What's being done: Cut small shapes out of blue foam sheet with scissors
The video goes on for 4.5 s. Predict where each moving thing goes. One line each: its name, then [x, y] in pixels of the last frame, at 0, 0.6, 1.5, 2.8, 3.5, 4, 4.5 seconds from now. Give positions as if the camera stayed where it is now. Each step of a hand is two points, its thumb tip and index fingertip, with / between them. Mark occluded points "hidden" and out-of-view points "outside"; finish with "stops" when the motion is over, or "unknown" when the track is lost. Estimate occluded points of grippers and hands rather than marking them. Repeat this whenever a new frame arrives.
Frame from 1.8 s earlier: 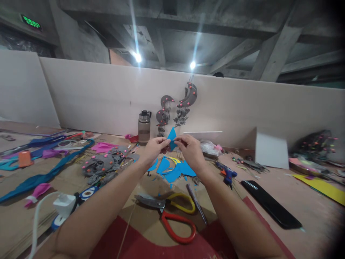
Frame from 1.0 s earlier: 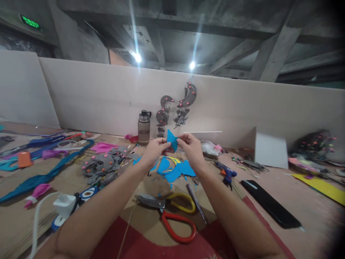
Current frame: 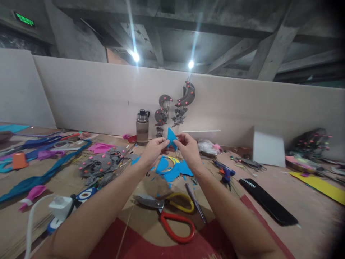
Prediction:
small blue foam piece: [171, 137] [170, 137] [185, 152] [173, 139] [168, 139] [166, 132] [156, 116]
scissors with red and yellow handles: [166, 210] [166, 210] [166, 210] [166, 210] [166, 210] [163, 209] [185, 176]
left hand: [172, 141]/[172, 144] [173, 141]/[171, 143] [186, 158]/[186, 161] [171, 137]/[173, 144] [171, 142]/[169, 143] [167, 133]/[162, 136] [158, 116]/[151, 119]
right hand: [174, 140]/[175, 137] [172, 140]/[173, 142] [185, 157]/[186, 156] [174, 140]/[177, 143] [176, 136]/[176, 137] [172, 221]/[166, 205] [183, 188]/[177, 169]

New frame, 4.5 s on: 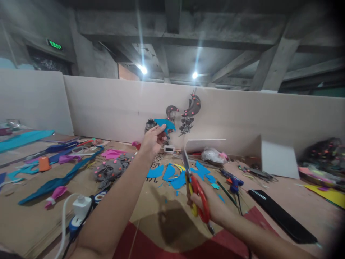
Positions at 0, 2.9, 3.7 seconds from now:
small blue foam piece: [166, 125] [170, 131] [170, 131]
scissors with red and yellow handles: [193, 183] [181, 150] [181, 149]
left hand: [167, 125]/[161, 128] [172, 130]/[169, 136] [172, 130]/[169, 137]
right hand: [190, 194]/[184, 176] [175, 149]/[173, 148] [175, 149]/[173, 149]

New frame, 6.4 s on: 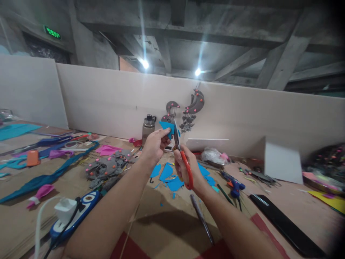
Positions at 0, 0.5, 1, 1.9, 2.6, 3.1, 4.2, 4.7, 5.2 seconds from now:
small blue foam piece: [169, 128] [166, 128] [161, 127] [156, 129] [161, 131] [180, 147] [189, 139] [190, 139] [187, 138]
scissors with red and yellow handles: [181, 152] [181, 152] [178, 154] [176, 157] [199, 142] [191, 148] [205, 144] stops
left hand: [171, 129]/[167, 132] [168, 129]/[165, 130] [164, 130]/[161, 130] [159, 133]/[155, 134] [163, 136]/[159, 136] [181, 154]/[178, 155] [190, 143]/[188, 149] [192, 144]/[190, 149] [190, 141]/[186, 146]
right hand: [173, 151]/[174, 155] [172, 152]/[173, 156] [169, 155]/[171, 157] [166, 159]/[171, 161] [189, 145]/[190, 139] [180, 152]/[183, 141] [193, 141]/[197, 135] stops

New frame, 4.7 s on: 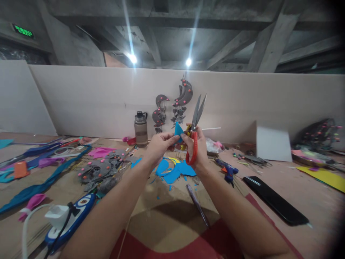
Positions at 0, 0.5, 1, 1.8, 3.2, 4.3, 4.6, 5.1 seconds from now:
small blue foam piece: [178, 132] [175, 131] [179, 132] [177, 130] [180, 131] [154, 116] [147, 114] [144, 113]
scissors with red and yellow handles: [194, 134] [192, 133] [194, 134] [194, 134] hidden [177, 141] [171, 146] [169, 148]
left hand: [181, 136]/[180, 141] [178, 133]/[175, 139] [177, 130]/[179, 139] [180, 136]/[178, 139] [180, 136]/[179, 139] [157, 121]/[154, 124] [150, 118]/[147, 122] [148, 117]/[145, 122]

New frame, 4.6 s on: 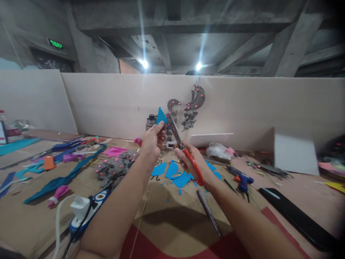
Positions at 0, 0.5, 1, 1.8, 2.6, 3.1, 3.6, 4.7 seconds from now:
small blue foam piece: [161, 118] [159, 117] [164, 118] [173, 122] [173, 123] [171, 124] [168, 126] [167, 127]
left hand: [164, 121]/[161, 125] [163, 120]/[159, 125] [168, 123]/[164, 126] [176, 128]/[173, 130] [176, 128]/[173, 131] [174, 128]/[170, 131] [170, 130]/[166, 133] [167, 133]/[165, 135]
right hand: [174, 150]/[176, 151] [172, 154]/[176, 156] [174, 150]/[177, 153] [179, 145]/[179, 149] [179, 145]/[179, 150] [177, 147]/[179, 152] [174, 152]/[179, 155] [173, 152]/[177, 157]

